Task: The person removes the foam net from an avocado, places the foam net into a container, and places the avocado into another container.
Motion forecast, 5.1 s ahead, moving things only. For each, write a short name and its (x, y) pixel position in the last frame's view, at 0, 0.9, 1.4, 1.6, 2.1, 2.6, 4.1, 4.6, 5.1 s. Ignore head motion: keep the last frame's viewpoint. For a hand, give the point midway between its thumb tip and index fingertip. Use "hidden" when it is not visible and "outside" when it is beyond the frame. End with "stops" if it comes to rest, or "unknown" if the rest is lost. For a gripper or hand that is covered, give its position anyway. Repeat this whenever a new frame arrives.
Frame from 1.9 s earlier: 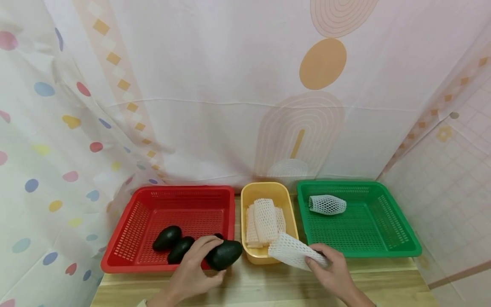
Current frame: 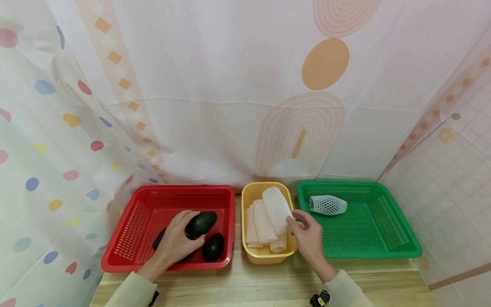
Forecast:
left hand: (193, 223) (191, 222) (190, 218) (190, 218) (191, 219) (193, 222) (189, 222) (185, 216) (188, 218)
right hand: (278, 212) (287, 213) (304, 196) (306, 195) (307, 200) (314, 205) (315, 203) (321, 202) (323, 207)

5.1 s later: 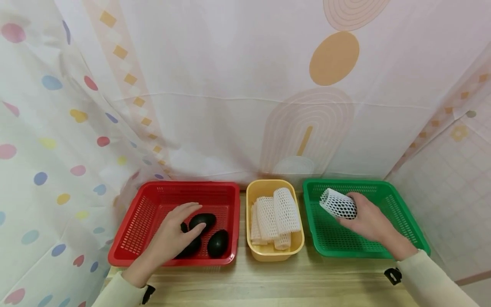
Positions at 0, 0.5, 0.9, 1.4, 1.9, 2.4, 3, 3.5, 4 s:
dark green avocado: (341, 206) (339, 217) (330, 234) (311, 253) (299, 269) (290, 279) (279, 287) (276, 288) (273, 289)
white foam net: (338, 204) (336, 214) (328, 232) (309, 252) (298, 268) (288, 278) (278, 286) stops
left hand: (193, 215) (198, 221) (209, 232) (223, 242) (233, 256) (245, 273) (252, 287) (256, 288) (257, 287)
right hand: (329, 206) (325, 215) (315, 231) (297, 250) (286, 267) (277, 275) (267, 282) stops

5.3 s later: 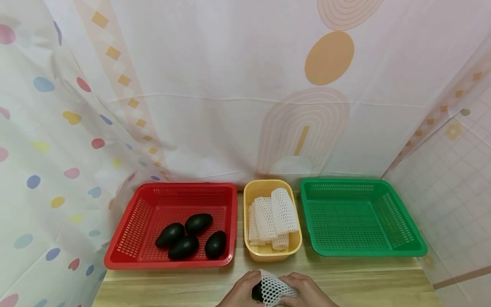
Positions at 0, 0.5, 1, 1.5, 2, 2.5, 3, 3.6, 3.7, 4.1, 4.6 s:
dark green avocado: (269, 291) (266, 291) (262, 291) (259, 288) (247, 281) (231, 263) (214, 244) (194, 223) (191, 221) (183, 211) hidden
white foam net: (277, 288) (280, 290) (287, 291) (293, 287) (295, 273) (301, 250) (297, 224) (283, 212) (281, 210) (278, 208) hidden
left hand: (257, 290) (256, 288) (255, 288) (253, 285) (240, 278) (224, 262) (207, 242) (187, 221) (184, 218) (176, 209) unknown
right hand: (265, 287) (270, 288) (276, 288) (282, 283) (290, 271) (293, 248) (288, 223) (277, 212) (275, 210) (271, 206) unknown

